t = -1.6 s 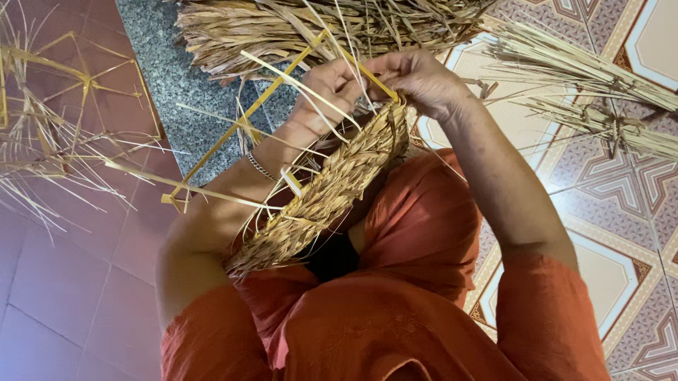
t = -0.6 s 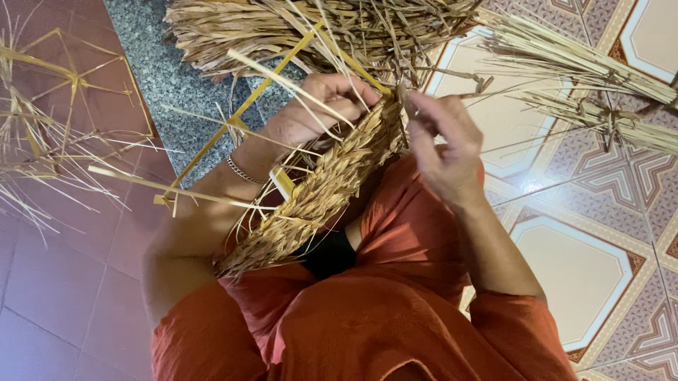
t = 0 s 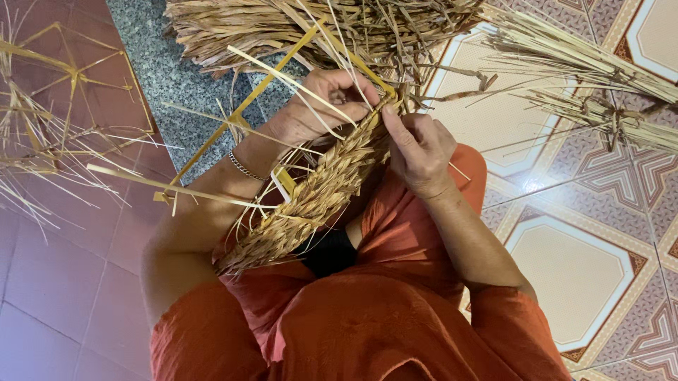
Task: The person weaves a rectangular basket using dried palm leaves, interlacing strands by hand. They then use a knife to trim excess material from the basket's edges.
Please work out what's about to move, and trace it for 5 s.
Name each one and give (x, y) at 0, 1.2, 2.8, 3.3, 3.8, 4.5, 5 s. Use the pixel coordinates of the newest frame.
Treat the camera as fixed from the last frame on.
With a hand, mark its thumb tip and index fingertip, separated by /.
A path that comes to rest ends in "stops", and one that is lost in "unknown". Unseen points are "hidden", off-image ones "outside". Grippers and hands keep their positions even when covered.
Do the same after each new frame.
woven basket on yellow frame: (307, 185) (308, 181) (308, 134) (313, 146) (297, 148) (94, 191) (82, 191)
left hand: (365, 111)/(372, 101) (371, 107)/(381, 94) (269, 28)/(262, 31) (271, 318)/(275, 295) (232, 208)/(200, 207) outside unknown
right hand: (394, 122)/(384, 106) (398, 121)/(386, 106) (394, 35)/(403, 29) (394, 30)/(393, 29) (408, 24)/(397, 17) (195, 47)/(195, 10) (358, 132)/(347, 90)

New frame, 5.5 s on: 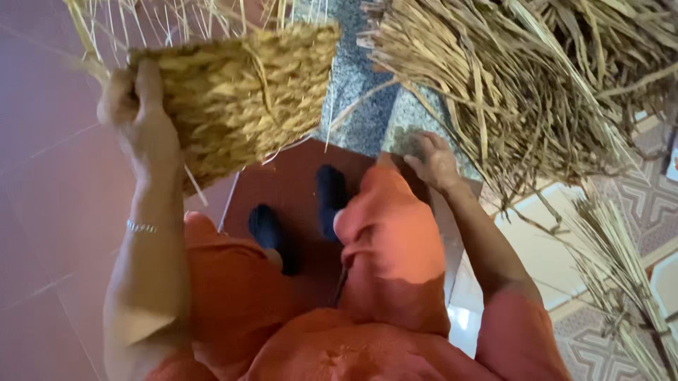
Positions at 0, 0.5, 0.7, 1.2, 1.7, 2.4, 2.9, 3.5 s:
woven basket on yellow frame: (238, 95) (217, 83) (227, 78) (240, 62) (243, 49) (267, 1) (259, 38) (243, 70)
left hand: (145, 67)/(154, 94) (154, 96)/(161, 106) (157, 96)/(161, 88) (185, 77)/(192, 86) (196, 44)/(191, 71) outside outside (250, 59)/(237, 58)
right hand: (400, 152)/(409, 125) (443, 85)/(449, 72) (450, 99)/(449, 89) (439, 117)/(451, 92) (428, 104)/(430, 100) unknown

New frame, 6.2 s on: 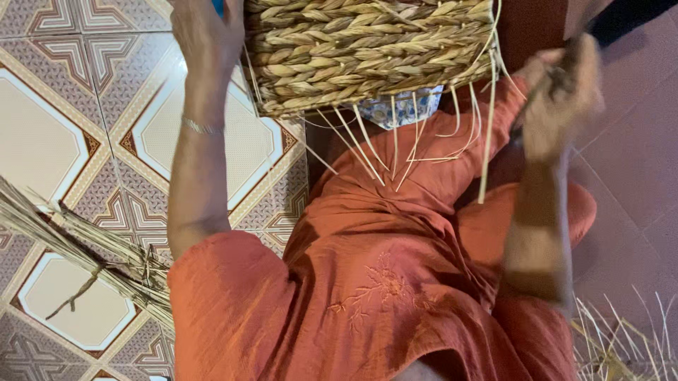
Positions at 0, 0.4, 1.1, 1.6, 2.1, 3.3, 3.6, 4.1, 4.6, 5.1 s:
woven basket on yellow frame: hidden (367, 43) (373, 28) (370, 23) (372, 15) (373, 12) (372, 6) (374, 6) stops
dark metal scissors: (561, 74) (441, 93) (380, 66) (375, 70) (370, 67) (367, 68) (386, 53) (382, 30) (360, 25) (358, 35)
right hand: (558, 50)/(557, 35) (422, 110)/(436, 65) (371, 94)/(371, 43) (365, 93)/(370, 43) (356, 99)/(370, 41) (350, 95)/(363, 31) (367, 81)/(373, 34) (367, 77)/(372, 7) (357, 65)/outside (354, 59)/(352, 5)

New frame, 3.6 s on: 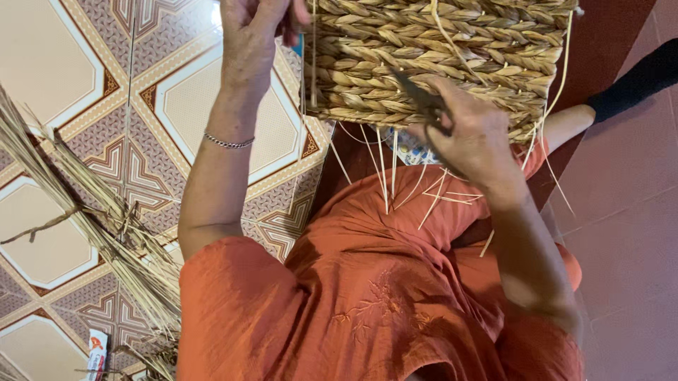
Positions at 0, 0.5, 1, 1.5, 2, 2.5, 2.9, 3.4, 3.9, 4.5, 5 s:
woven basket on yellow frame: (434, 61) (437, 62) (438, 63) (439, 60) (439, 60) (436, 58) (435, 54) (439, 57) (431, 57) (431, 54) (418, 65)
dark metal scissors: (432, 108) (436, 86) (416, 73) (410, 79) (440, 86) (431, 80) (416, 71) (452, 96) (435, 110) (443, 110) (467, 137)
left hand: outside/(305, 14) (348, 37)/(342, 30) (356, 38)/(347, 40) (348, 23)/(343, 33) (356, 24)/(354, 27) (367, 32)/(361, 32) (370, 35)/(363, 31) (313, 23)/(312, 17) (375, 68)/(371, 71) (368, 66)/(369, 64) (373, 59)/(370, 63)
right hand: (406, 127)/(426, 86) (406, 123)/(434, 62) (399, 107)/(413, 44) (398, 99)/(414, 49) (418, 114)/(447, 63) (411, 112)/(436, 60) (403, 101)/(420, 48) (427, 120)/(455, 70) (415, 149)/(441, 93) (423, 136)/(446, 95) (450, 158)/(475, 123)

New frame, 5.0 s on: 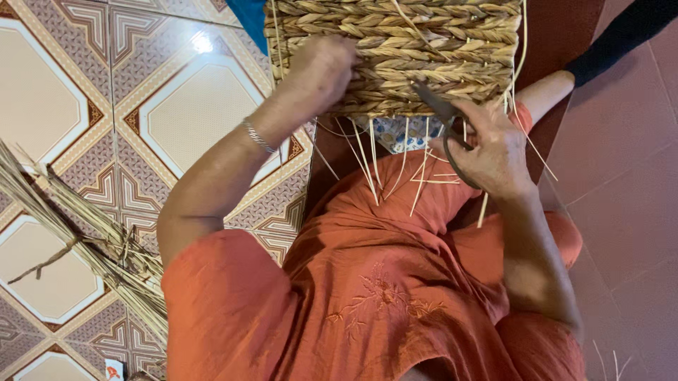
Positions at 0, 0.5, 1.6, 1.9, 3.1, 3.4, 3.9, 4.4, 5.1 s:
woven basket on yellow frame: (392, 53) (381, 62) (368, 52) (365, 54) (345, 50) (346, 50) (380, 57) (390, 51) (389, 46)
dark metal scissors: (449, 116) (449, 139) (426, 126) (422, 121) (453, 132) (455, 136) (445, 151) (410, 126) (385, 108)
left hand: (346, 54)/(344, 58) (391, 104)/(388, 101) (395, 91)/(387, 88) (394, 94)/(385, 89) (455, 95)/(446, 88) (456, 72)/(451, 72) outside (314, 82)/(312, 81) (284, 77)/(285, 75)
right hand: (436, 140)/(455, 101) (443, 155)/(457, 121) (414, 142)/(434, 103) (409, 142)/(431, 100) (442, 152)/(472, 126) (442, 150)/(469, 130) (431, 177)/(450, 137) (399, 148)/(412, 105) (379, 127)/(388, 86)

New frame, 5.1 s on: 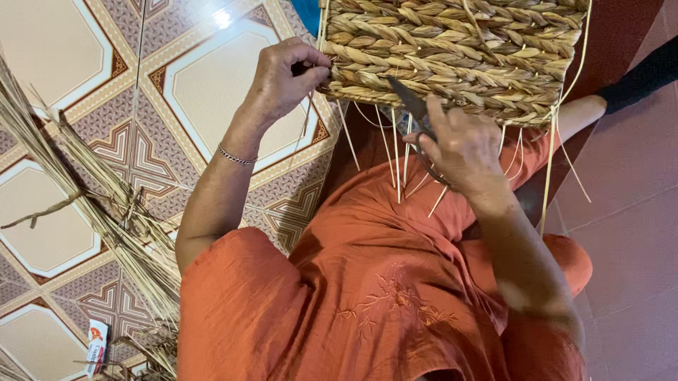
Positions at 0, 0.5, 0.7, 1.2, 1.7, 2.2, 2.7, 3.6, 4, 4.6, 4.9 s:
woven basket on yellow frame: (450, 55) (451, 38) (451, 38) (451, 38) (450, 3) outside outside (451, 1) outside (450, 10) (450, 10)
dark metal scissors: (424, 119) (431, 108) (432, 116) (424, 120) (424, 35) outside outside outside outside (402, 23) (509, 57)
left hand: (323, 68)/(325, 65) (305, 48)/(304, 51) (297, 45)/(295, 45) (281, 24)/(284, 29) outside outside outside outside outside outside outside
right hand: (414, 137)/(432, 96) (421, 136)/(443, 85) (423, 137)/(439, 88) (412, 140)/(432, 94) (413, 66)/(431, 11) (386, 32)/outside (381, 28)/outside (385, 24)/outside (390, 18)/outside (389, 48)/(411, 10) (487, 62)/(504, 29)

